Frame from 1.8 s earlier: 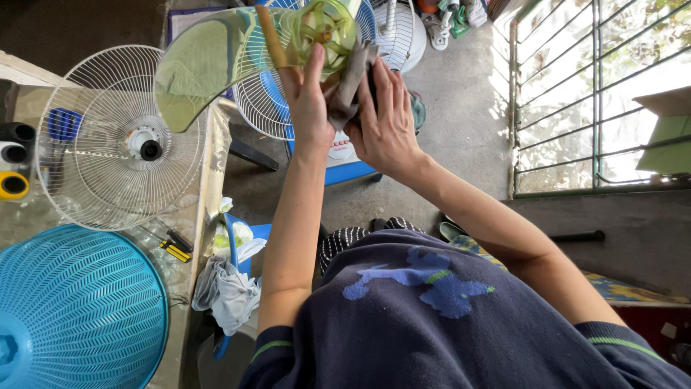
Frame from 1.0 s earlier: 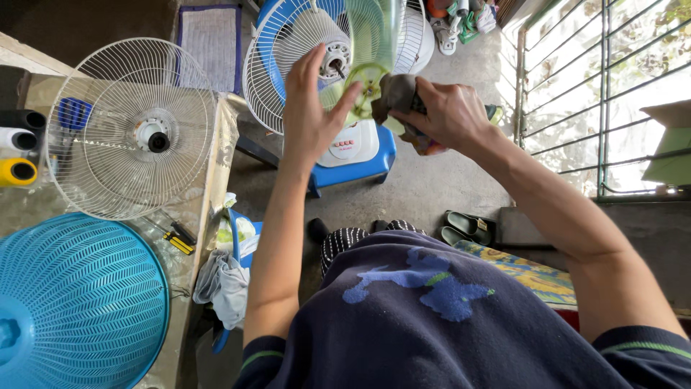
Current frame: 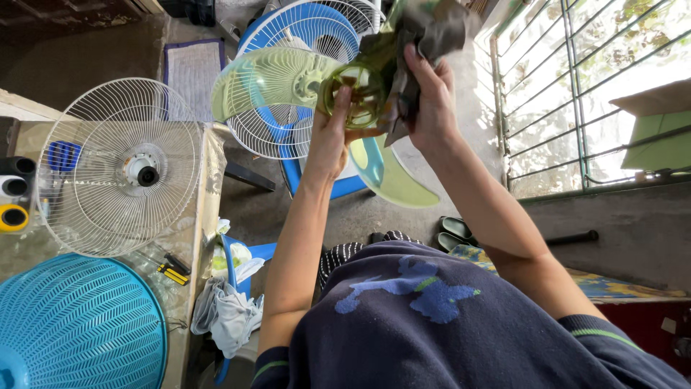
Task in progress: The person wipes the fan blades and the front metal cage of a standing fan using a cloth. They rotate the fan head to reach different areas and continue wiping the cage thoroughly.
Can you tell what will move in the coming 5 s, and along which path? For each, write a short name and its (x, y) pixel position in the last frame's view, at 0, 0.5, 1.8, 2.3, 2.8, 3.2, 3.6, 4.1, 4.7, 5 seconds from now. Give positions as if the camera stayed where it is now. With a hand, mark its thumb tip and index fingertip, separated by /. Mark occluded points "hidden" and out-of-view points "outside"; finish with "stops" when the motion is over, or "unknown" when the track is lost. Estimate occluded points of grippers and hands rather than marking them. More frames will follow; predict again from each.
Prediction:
translucent green fan blade: (352, 93) (360, 111) (329, 79) (327, 72) (342, 122) (359, 96) (357, 61) (335, 53) (302, 59) (326, 68)
gray patterned cloth: (423, 54) (441, 20) (360, 120) (381, 115) (419, 106) (431, 39) (386, 94) (382, 126) (383, 156) (437, 57)
left hand: (346, 91)/(357, 77) (352, 110)/(355, 95) (316, 83)/(319, 61) (337, 101)/(333, 105) (346, 129)/(350, 109) (353, 89)/(359, 75) (350, 68)/(345, 49) (328, 60)/(332, 45) (291, 57)/(297, 39) (319, 65)/(317, 45)
right hand: (414, 41)/(403, 38) outside (356, 133)/(367, 97) (387, 125)/(396, 110) (421, 109)/(432, 90) (411, 66)/(417, 20) (386, 110)/(396, 69) (391, 147)/(398, 114) (385, 167)/(380, 159) (419, 77)/(423, 57)

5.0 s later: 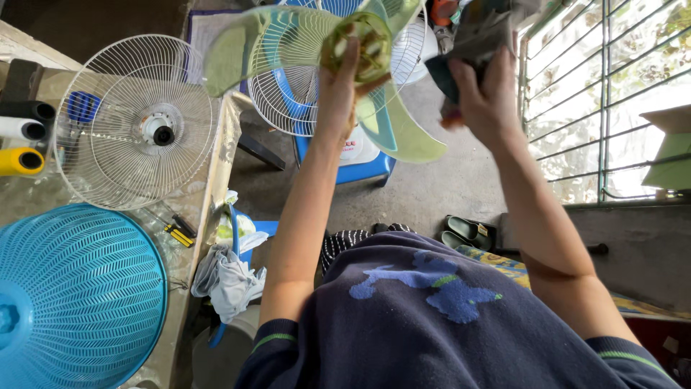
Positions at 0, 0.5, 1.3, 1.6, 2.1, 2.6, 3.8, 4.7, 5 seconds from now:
translucent green fan blade: (358, 48) (388, 83) (398, 99) (387, 89) (374, 77) (358, 52) (390, 73) (395, 77) (361, 39)
gray patterned cloth: (475, 49) (451, 9) (443, 23) (441, 28) (434, 40) (382, 118) (459, 35) (491, 22) (383, 78)
left hand: (353, 44)/(352, 23) (386, 79)/(387, 50) (399, 94)/(401, 75) (386, 87)/(386, 62) (368, 74)/(372, 54) (352, 49)/(358, 29) (383, 75)/(394, 55) (390, 77)/(393, 59) (357, 45)/(362, 34)
right hand: (454, 67)/(461, 47) outside unknown

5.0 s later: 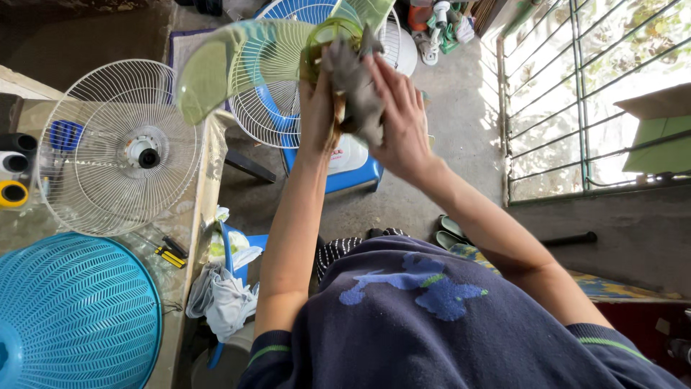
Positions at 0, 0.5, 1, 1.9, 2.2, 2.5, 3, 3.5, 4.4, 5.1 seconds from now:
translucent green fan blade: (333, 50) (341, 43) (355, 58) (317, 61) (330, 73) (332, 90) (341, 88) (363, 91) (390, 139) (341, 97)
gray patterned cloth: (356, 86) (370, 109) (380, 110) (363, 155) (402, 154) (442, 145) (485, 67) (414, 30) (299, 64) (368, 90)
left hand: (328, 56)/(334, 45) (327, 42)/(320, 22) (341, 59)/(351, 46) (315, 62)/(320, 48) (316, 91)/(296, 45) (327, 101)/(320, 80) (336, 87)/(335, 72) (368, 101)/(360, 66) (381, 138)/(374, 102) (363, 108)/(343, 68)
right hand: (367, 128)/(370, 63) (372, 153)/(358, 111) (378, 118)/(373, 99) (362, 165)/(358, 156) (401, 158)/(388, 143) (447, 128)/(418, 121) (523, 30)/(500, 7) (407, 64)/(412, 17) (331, 101)/(293, 39) (373, 101)/(367, 89)

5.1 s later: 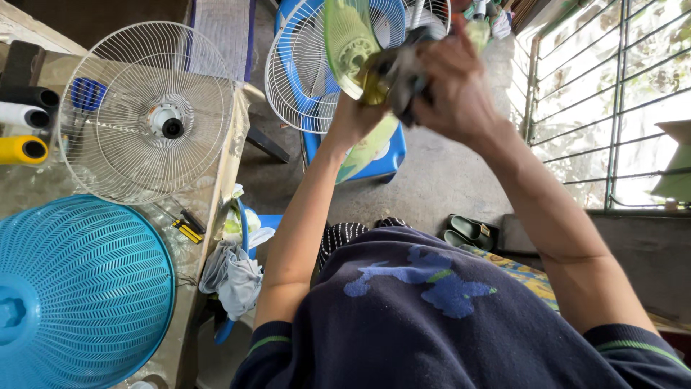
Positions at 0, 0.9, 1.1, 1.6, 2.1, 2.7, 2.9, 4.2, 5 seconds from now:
translucent green fan blade: (376, 80) (345, 33) (359, 45) (347, 54) (335, 32) (328, 52) (349, 67) (444, 82) (437, 70)
gray patterned cloth: (408, 76) (380, 128) (396, 117) (370, 69) (347, 80) (380, 86) (379, 85) (436, 123) (442, 91)
left hand: (397, 94)/(382, 49) (348, 39)/(324, 1) (362, 52)/(339, 14) (348, 53)/(357, 24) (313, 37)/(328, 15) (302, 38)/(316, 21) (335, 60)/(348, 45) (393, 36)/outside (368, 20)/outside
right hand: (412, 87)/(407, 74) (386, 167)/(381, 120) (394, 154)/(393, 113) (388, 99)/(390, 50) (356, 101)/(352, 44) (388, 102)/(378, 64) (373, 110)/(387, 58) (437, 97)/(443, 89) (420, 83)/(454, 60)

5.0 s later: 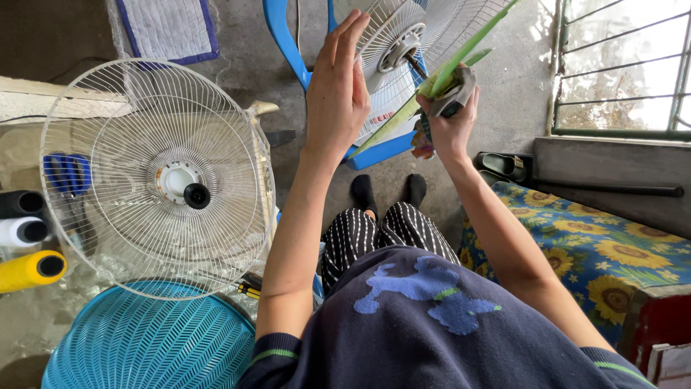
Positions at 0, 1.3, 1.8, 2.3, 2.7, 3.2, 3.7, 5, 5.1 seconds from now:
translucent green fan blade: (438, 84) (454, 82) (451, 76) (446, 61) (434, 65) (397, 90) stops
gray patterned cloth: (445, 106) (460, 129) (451, 123) (444, 91) (449, 103) (461, 136) (362, 161) (239, 191) (258, 193)
black blade cap nut: (197, 196) (197, 196) (197, 196) (197, 196) (197, 196) (197, 196) (197, 196) (254, 186) (265, 181)
left hand: (356, 62)/(363, 18) (367, 60)/(372, 16) (376, 69)/(376, 19) (377, 76)/(385, 31) (378, 77)/(381, 37) (363, 143)/(364, 124) (228, 192)/(211, 183) (265, 204)/(246, 166) (272, 204)/(244, 165)
right hand: (418, 96)/(457, 66) (453, 110)/(477, 73) (441, 107)/(471, 72) (429, 102)/(450, 62) (436, 110)/(468, 66) (490, 114)/(480, 113) (379, 134)/(355, 136) (280, 207)/(253, 188) (281, 204)/(262, 184)

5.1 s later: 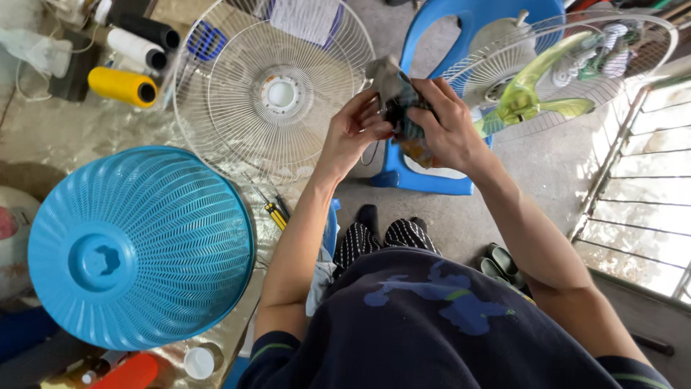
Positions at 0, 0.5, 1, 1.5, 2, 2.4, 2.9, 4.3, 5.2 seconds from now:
gray patterned cloth: (399, 104) (437, 111) (417, 105) (427, 128) (415, 116) (440, 92) (434, 128) (316, 126) (316, 126)
black blade cap nut: (390, 113) (411, 109) (418, 109) (428, 88) (417, 90) (418, 117) (420, 114) (351, 118) (541, 121)
left hand: (391, 130)/(385, 89) (412, 130)/(406, 87) (423, 128)/(412, 84) (434, 123)/(428, 76) (426, 126)/(416, 78) (420, 138)/(418, 92) (425, 134)/(425, 91) (349, 133)/(347, 99) (537, 100)/(539, 41)
right hand: (410, 124)/(410, 96) (451, 122)/(445, 109) (447, 135)/(445, 104) (461, 144)/(464, 109) (452, 158)/(450, 121) (476, 127)/(468, 93) (459, 130)/(444, 119) (366, 135)/(356, 98) (538, 132)/(555, 120)

